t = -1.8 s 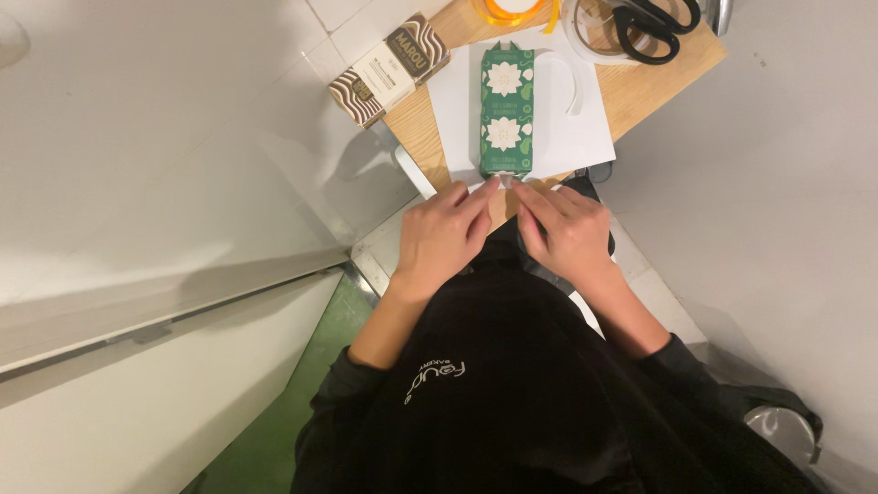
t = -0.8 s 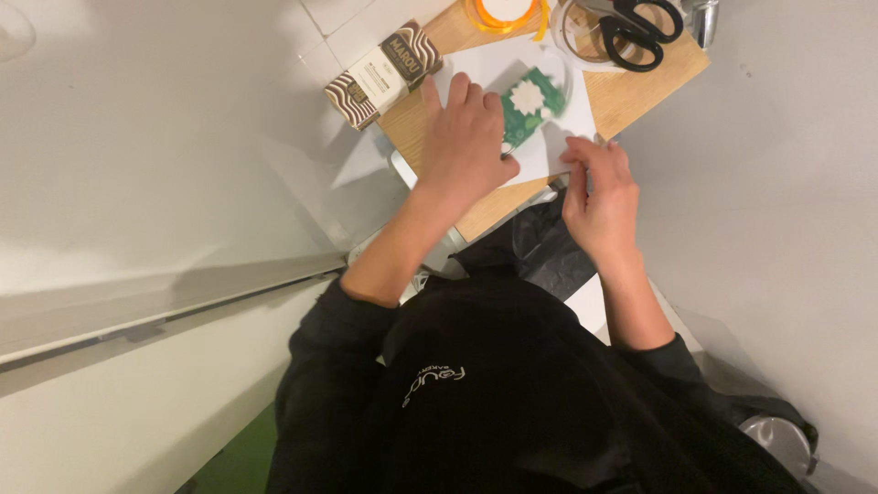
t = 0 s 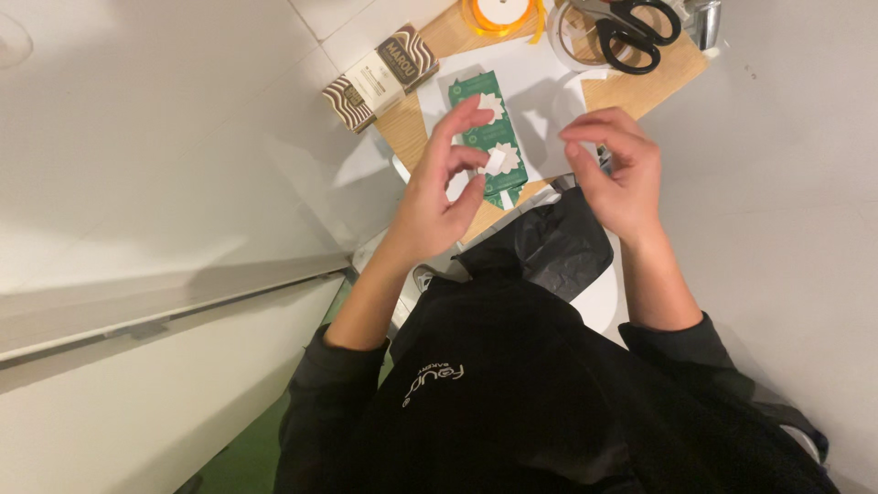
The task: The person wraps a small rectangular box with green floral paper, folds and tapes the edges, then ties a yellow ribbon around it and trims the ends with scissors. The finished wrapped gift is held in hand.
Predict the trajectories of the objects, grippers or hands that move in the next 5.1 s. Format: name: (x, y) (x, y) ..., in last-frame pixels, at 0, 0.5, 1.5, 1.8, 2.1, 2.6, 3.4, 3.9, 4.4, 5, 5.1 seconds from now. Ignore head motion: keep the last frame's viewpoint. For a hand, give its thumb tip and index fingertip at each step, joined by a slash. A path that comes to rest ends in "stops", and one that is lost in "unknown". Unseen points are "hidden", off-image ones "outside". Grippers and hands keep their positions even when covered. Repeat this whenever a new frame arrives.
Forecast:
box wrapped in green floral paper: (487, 137) (486, 136) (489, 127) (489, 125) (488, 125) (489, 126) (489, 127) (493, 132) (476, 162) (515, 209) (514, 207)
left hand: (482, 183)/(475, 99) (477, 196)/(506, 133) (495, 193)/(522, 142) (505, 193)/(521, 143) (507, 188)/(521, 143) (504, 188)/(521, 144) (484, 194)/(511, 126) (466, 166)/(441, 125) (484, 153)/(470, 123) (529, 233)/(518, 180) (526, 232)/(516, 179)
right hand: (563, 151)/(560, 135) (530, 200)/(537, 190) (525, 190)/(528, 198) (525, 190)/(526, 196) (519, 190)/(527, 193) (530, 179)/(552, 184) (525, 191)/(550, 166) (485, 172)/(525, 101) (506, 194)/(536, 148) (535, 184)/(531, 166) (539, 184)/(535, 170)

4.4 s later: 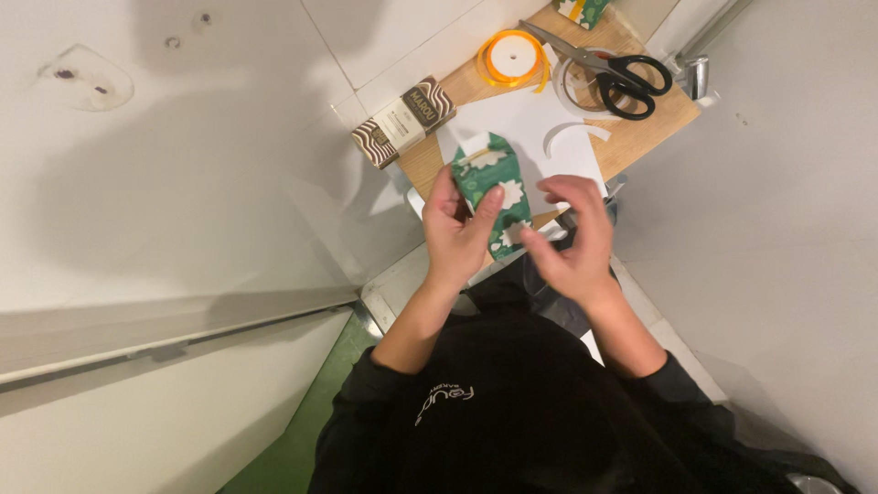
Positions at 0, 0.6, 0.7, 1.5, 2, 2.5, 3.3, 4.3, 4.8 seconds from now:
box wrapped in green floral paper: (492, 196) (529, 238) (529, 236) (532, 241) (532, 242) (533, 244) (530, 242) (498, 243) (514, 243)
left hand: (500, 188)/(487, 163) (542, 261)/(531, 212) (540, 259)/(530, 211) (525, 266)/(530, 214) (527, 267)/(530, 217) (530, 268)/(534, 219) (533, 265)/(533, 217) (505, 247)/(479, 204) (519, 269)/(499, 237)
right hand: (520, 225)/(547, 184) (547, 215)/(544, 199) (551, 215)/(548, 202) (551, 225)/(549, 211) (545, 231)/(550, 213) (547, 230)/(554, 213) (552, 222)/(555, 213) (558, 162)/(552, 150) (549, 238)/(530, 215)

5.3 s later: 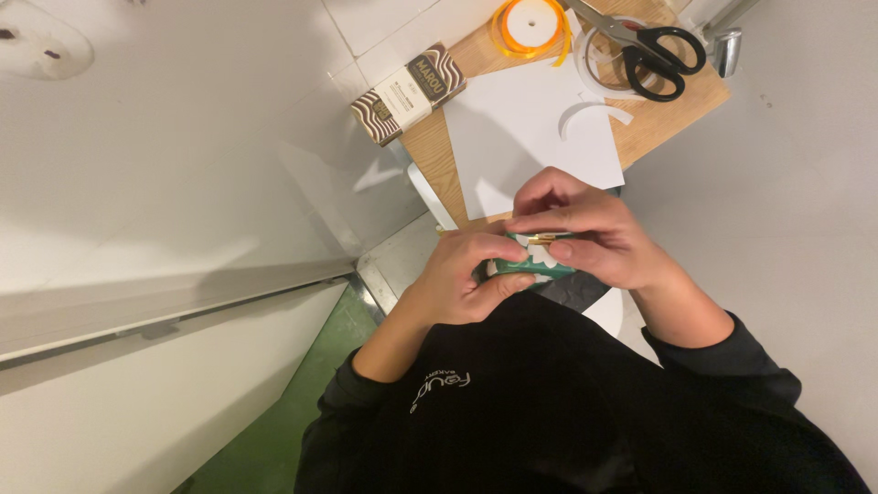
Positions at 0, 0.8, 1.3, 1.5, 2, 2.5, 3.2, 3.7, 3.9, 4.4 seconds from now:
box wrapped in green floral paper: (532, 257) (525, 268) (533, 276) (538, 298) (537, 303) (532, 274) (464, 220) (529, 217) (511, 246) (514, 244)
left hand: (531, 282)/(516, 252) (522, 288)/(498, 249) (536, 303)/(525, 276) (542, 322)/(537, 290) (537, 333)/(524, 300) (532, 281)/(518, 247) (424, 206)/(395, 187) (498, 251)/(486, 185) (516, 262)/(508, 209) (538, 260)/(517, 210)
right hand: (554, 253)/(520, 230) (548, 309)/(517, 248) (550, 318)/(570, 255) (545, 343)/(531, 270) (546, 358)/(578, 279) (556, 272)/(581, 247) (507, 286)/(527, 190) (565, 216)/(626, 144) (531, 253)/(571, 186) (537, 220)/(539, 208)

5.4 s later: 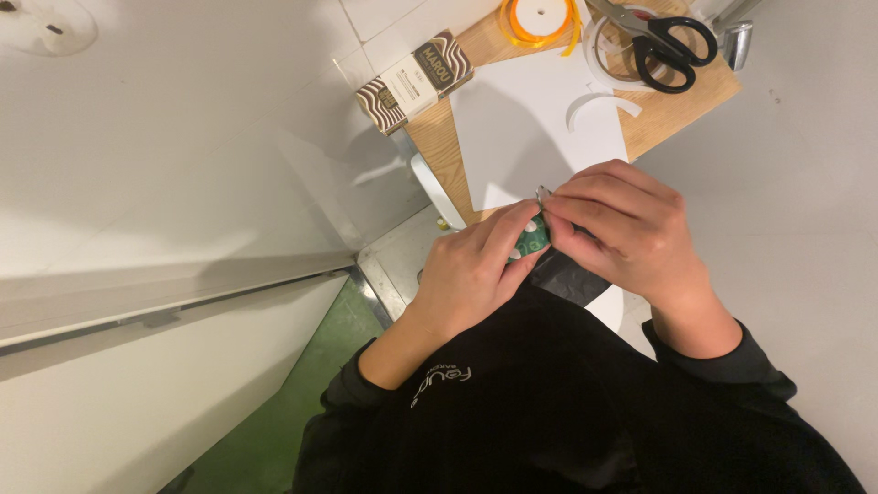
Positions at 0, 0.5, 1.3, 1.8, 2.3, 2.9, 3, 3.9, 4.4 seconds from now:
box wrapped in green floral paper: (528, 235) (528, 237) (533, 244) (533, 245) (534, 247) (511, 231) (509, 230) (515, 256) (517, 255)
left hand: (539, 251)/(531, 202) (541, 253)/(533, 203) (541, 264)/(534, 215) (540, 263)/(535, 216) (545, 267)/(535, 217) (520, 243)/(505, 195) (517, 244)/(504, 205) (519, 264)/(503, 218) (522, 265)/(510, 232)
right hand: (548, 212)/(554, 201) (557, 214)/(554, 202) (558, 218)/(557, 205) (556, 223)/(557, 209) (557, 220)/(555, 208) (603, 89)/(603, 84) (600, 88)/(603, 83) (550, 256)/(524, 228) (525, 274)/(527, 235)

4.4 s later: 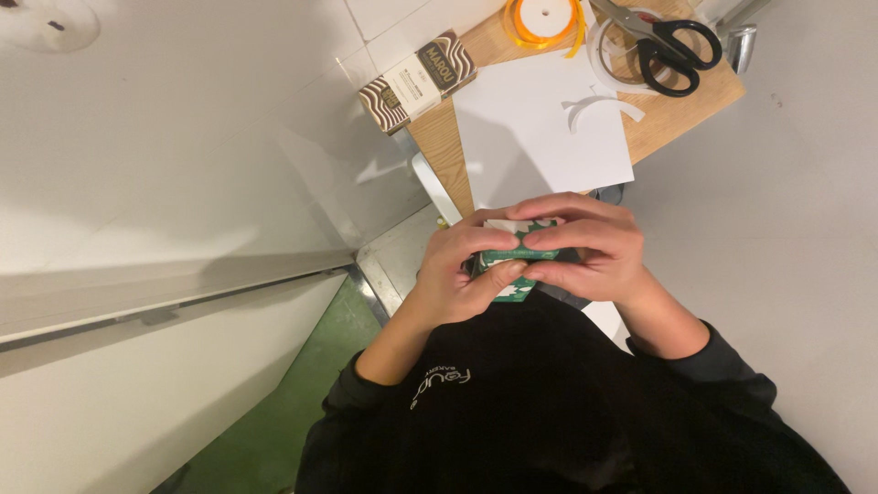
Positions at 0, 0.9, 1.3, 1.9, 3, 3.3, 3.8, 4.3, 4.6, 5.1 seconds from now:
box wrapped in green floral paper: (519, 258) (518, 274) (473, 236) (547, 182) (543, 239) (538, 252) (555, 243) (507, 216) (512, 202) (447, 190)
left hand: (523, 268)/(512, 235) (520, 268)/(509, 243) (452, 183)/(482, 168) (533, 242)/(525, 195) (515, 244)/(512, 225) (514, 254)/(508, 239) (515, 232)/(506, 206) (509, 222)/(495, 161) (522, 240)/(478, 161) (370, 155)/(455, 114)
right hand: (527, 277)/(529, 238) (535, 279)/(554, 250) (503, 312)/(500, 214) (549, 179)/(566, 158) (567, 225)/(539, 185) (564, 235)/(533, 196) (571, 216)/(529, 193) (542, 222)/(550, 198) (537, 208)/(543, 199) (531, 256)/(539, 249)

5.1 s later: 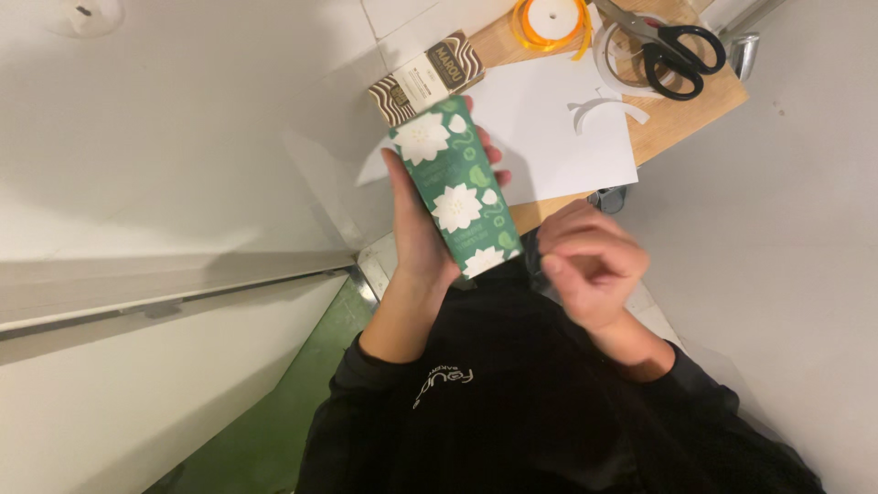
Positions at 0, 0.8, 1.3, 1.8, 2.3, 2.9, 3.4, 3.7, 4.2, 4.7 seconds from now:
box wrapped in green floral paper: (454, 187) (526, 220) (464, 193) (521, 244) (518, 268) (536, 250) (511, 201) (490, 176) (508, 156) (499, 168)
left hand: (380, 150)/(464, 112) (476, 200)/(522, 163) (395, 142)/(496, 126) (512, 195)/(547, 198) (487, 224)/(548, 215) (533, 249)/(542, 228) (500, 158)/(498, 115) (461, 137)/(460, 104) (495, 173)/(467, 114) (518, 186)/(440, 128)
right hand: (536, 252)/(544, 246) (552, 176)/(558, 180) (534, 240)/(539, 233) (553, 202)/(558, 192) (547, 268)/(567, 221) (581, 243)/(583, 223) (546, 163)/(541, 130) (515, 222)/(519, 156) (543, 222)/(549, 157) (526, 227)/(527, 171)

